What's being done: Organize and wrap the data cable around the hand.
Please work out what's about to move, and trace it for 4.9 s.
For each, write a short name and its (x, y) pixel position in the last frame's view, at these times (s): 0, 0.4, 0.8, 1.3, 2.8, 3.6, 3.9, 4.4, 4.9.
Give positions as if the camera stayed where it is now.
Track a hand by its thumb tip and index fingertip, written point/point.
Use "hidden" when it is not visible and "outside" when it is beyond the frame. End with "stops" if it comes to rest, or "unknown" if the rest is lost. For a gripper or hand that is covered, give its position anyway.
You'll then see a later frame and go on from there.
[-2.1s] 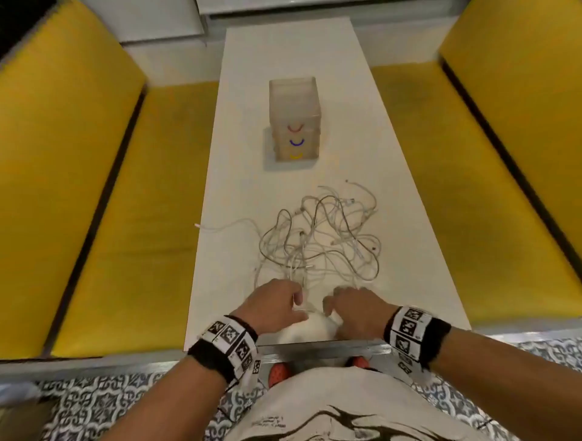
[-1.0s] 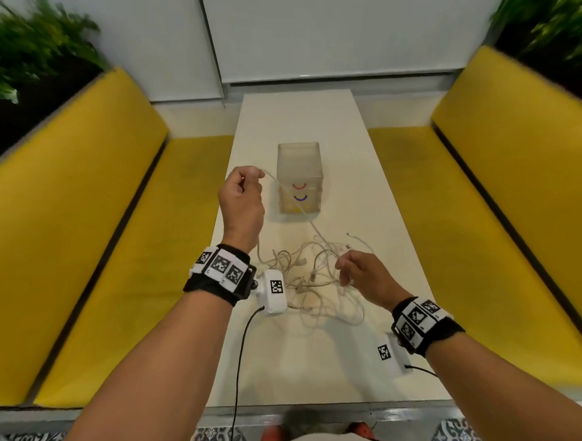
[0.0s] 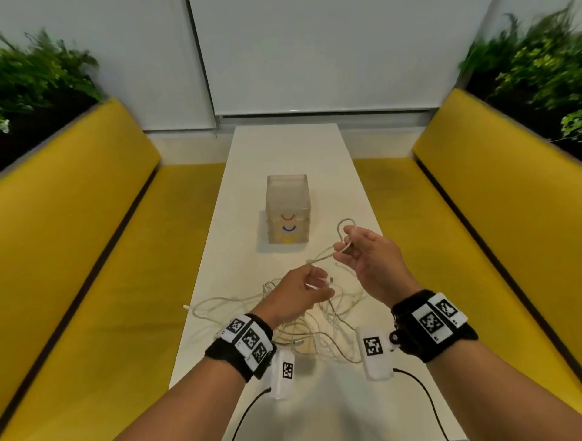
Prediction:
bunch of white and grey data cables: (309, 314) (315, 314) (300, 311) (305, 315) (320, 286) (306, 306) (306, 310) (302, 307) (304, 306)
left hand: (332, 291)/(327, 281) (293, 241)/(313, 258) (252, 217)/(269, 235) (248, 196)/(257, 220) (288, 218)/(274, 229) (297, 230)/(300, 245) (246, 227)/(256, 243) (225, 272)/(227, 284) (231, 273)/(235, 281)
right hand: (351, 230)/(343, 231) (327, 281)/(337, 255) (312, 287)/(310, 286) (341, 267)/(329, 273) (343, 225)/(333, 238) (323, 270)/(322, 289) (367, 287)/(369, 273) (268, 355)/(279, 340) (275, 322)/(277, 333)

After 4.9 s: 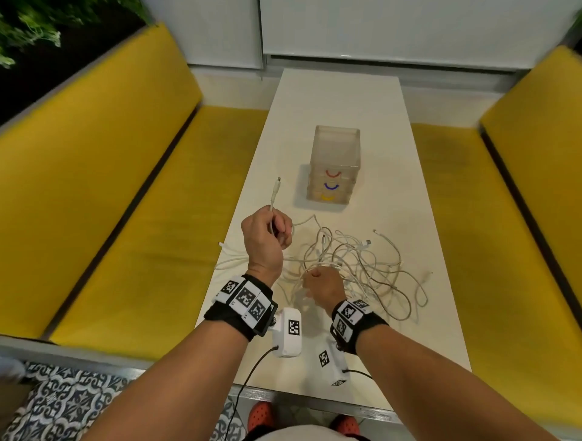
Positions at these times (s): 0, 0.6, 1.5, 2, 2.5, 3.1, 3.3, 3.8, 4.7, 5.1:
bunch of white and grey data cables: (341, 266) (317, 258) (350, 267) (346, 269) (348, 269) (357, 271) (357, 270) (346, 265) (352, 271) (353, 274)
left hand: (273, 220)/(278, 228) (274, 208)/(289, 220) (320, 194)/(330, 209) (337, 206)/(346, 221) (314, 206)/(326, 219) (321, 219)/(332, 229) (329, 202)/(344, 225) (321, 181)/(332, 200) (253, 151)/(264, 174) (305, 195)/(298, 208)
right hand: (306, 277)/(306, 288) (320, 262)/(318, 263) (444, 164)/(434, 165) (379, 223)/(370, 183) (383, 191)/(373, 201) (417, 182)/(402, 190) (399, 182)/(384, 186) (344, 281)/(358, 301) (502, 242)/(482, 244) (430, 247)/(414, 231)

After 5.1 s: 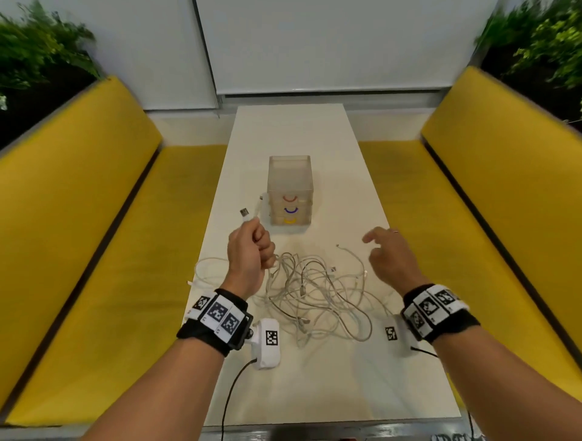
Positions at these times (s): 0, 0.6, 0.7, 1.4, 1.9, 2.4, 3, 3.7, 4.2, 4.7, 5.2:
bunch of white and grey data cables: (311, 291) (298, 287) (295, 286) (310, 264) (308, 280) (298, 274) (302, 282) (302, 276) (306, 279) (300, 286) (292, 280)
left hand: (258, 224)/(251, 238) (255, 242)/(250, 252) (250, 238)/(246, 248) (269, 166)/(282, 184) (295, 177)/(299, 189) (224, 142)/(244, 173) (276, 187)/(290, 217) (183, 144)/(188, 158) (216, 173)/(219, 183) (244, 212)/(239, 222) (247, 225)/(252, 237)
right hand: (381, 254)/(365, 242) (334, 276)/(333, 282) (333, 265)/(335, 274) (321, 160)/(320, 144) (298, 198)/(307, 189) (319, 266)/(316, 277) (322, 261)/(314, 262) (368, 279)/(359, 285) (433, 139)/(418, 151) (344, 254)/(357, 276) (328, 281)/(322, 269)

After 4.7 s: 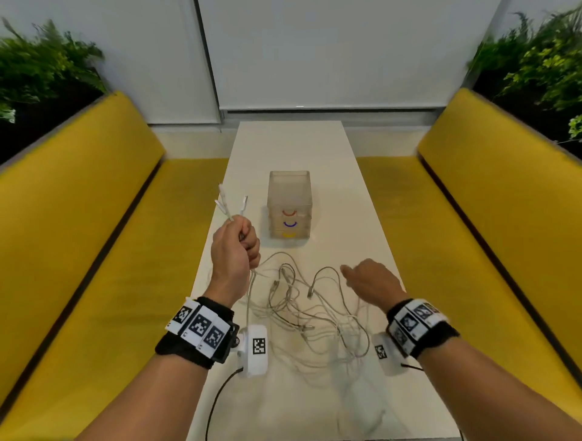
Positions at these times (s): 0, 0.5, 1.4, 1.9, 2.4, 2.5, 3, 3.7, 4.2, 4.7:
bunch of white and grey data cables: (298, 300) (291, 295) (298, 300) (309, 315) (303, 302) (302, 297) (304, 290) (292, 302) (284, 304) (284, 296)
left hand: (245, 227)/(239, 237) (248, 239)/(252, 251) (255, 244)/(255, 252) (288, 219)/(303, 238) (218, 181)/(238, 211) (210, 174)/(229, 205) (237, 195)/(243, 216) (217, 208)/(220, 231) (234, 224)/(235, 247) (238, 245)/(242, 258)
right hand: (343, 269)/(355, 291) (326, 295)/(320, 283) (328, 258)/(328, 266) (298, 254)/(293, 263) (359, 298)/(357, 309) (364, 298)/(357, 305) (395, 141)/(375, 142) (353, 318)/(356, 331) (303, 284)/(299, 287) (261, 298)/(271, 298)

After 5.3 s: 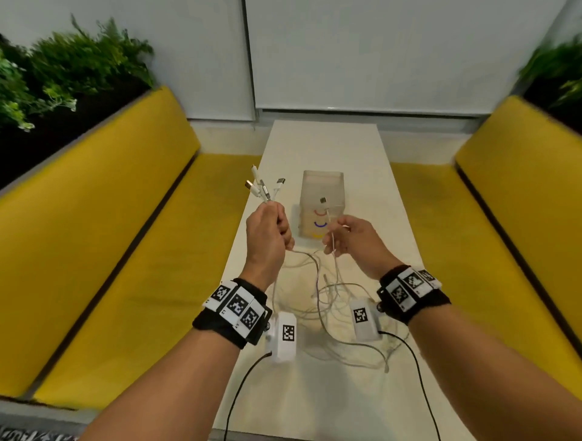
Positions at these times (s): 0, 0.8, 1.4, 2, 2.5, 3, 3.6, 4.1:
bunch of white and grey data cables: (314, 291) (358, 300) (341, 293) (349, 286) (345, 307) (320, 293) (312, 290) (336, 297)
left hand: (274, 212)/(279, 222) (356, 187)/(361, 212) (272, 159)/(287, 187) (271, 129)/(291, 159) (297, 191)/(300, 218) (291, 229)/(286, 242) (284, 224)/(283, 231) (327, 207)/(336, 216)
right hand: (331, 227)/(329, 231) (361, 213)/(359, 224) (376, 295)/(374, 306) (403, 279)/(392, 282) (397, 291)/(380, 288) (322, 281)/(327, 281) (328, 265)/(329, 269) (331, 231)/(330, 229)

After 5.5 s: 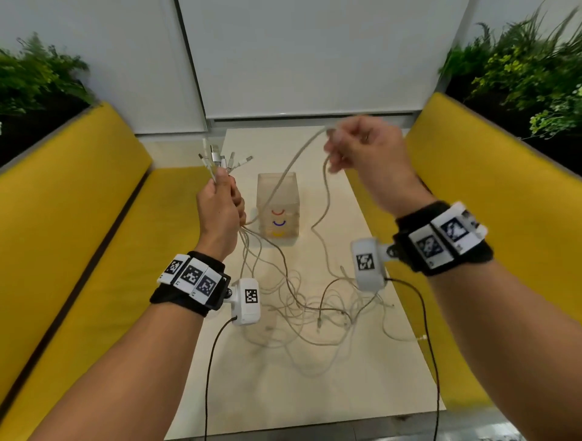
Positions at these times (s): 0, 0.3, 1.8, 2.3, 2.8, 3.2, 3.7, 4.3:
bunch of white and grey data cables: (291, 286) (289, 291) (278, 288) (260, 273) (256, 286) (286, 278) (298, 284) (297, 267)
left hand: (218, 168)/(230, 191) (210, 172)/(223, 194) (222, 217)/(227, 234) (235, 224)/(235, 237) (223, 224)/(221, 236) (262, 199)/(264, 217) (257, 177)/(274, 209) (223, 142)/(241, 179)
right hand: (331, 139)/(329, 141) (368, 88)/(371, 73) (298, 256)/(283, 254) unknown

